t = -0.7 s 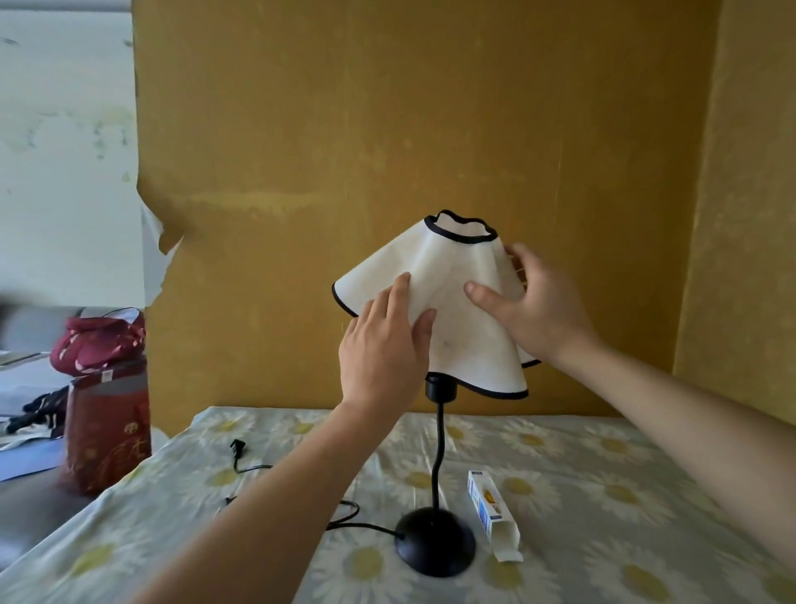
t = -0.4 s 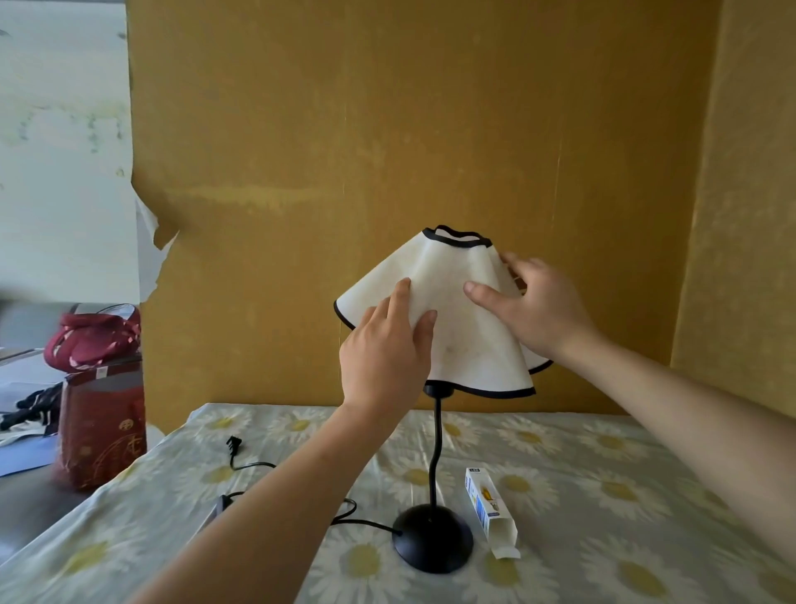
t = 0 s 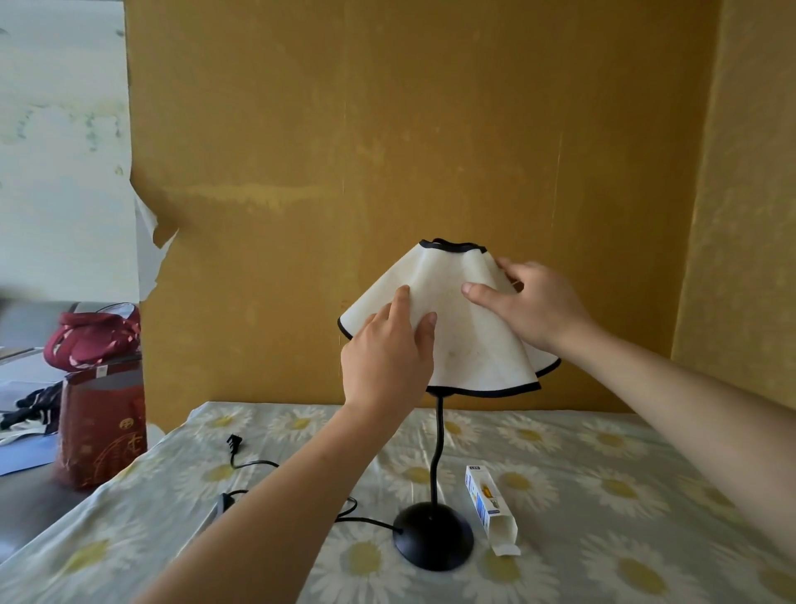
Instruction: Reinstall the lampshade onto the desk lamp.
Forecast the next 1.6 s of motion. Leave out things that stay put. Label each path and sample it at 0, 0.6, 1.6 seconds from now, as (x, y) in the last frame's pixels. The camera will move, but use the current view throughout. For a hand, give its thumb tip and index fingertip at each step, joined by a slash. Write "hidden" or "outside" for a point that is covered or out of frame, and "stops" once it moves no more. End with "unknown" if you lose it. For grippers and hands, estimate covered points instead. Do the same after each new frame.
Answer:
white fabric lampshade with black trim: (448, 320) (448, 333) (447, 356)
left hand: (427, 306)/(400, 280) (426, 313)/(404, 291) (422, 343)/(396, 319)
right hand: (467, 281)/(487, 259) (467, 292)/(473, 287) (451, 317)/(466, 311)

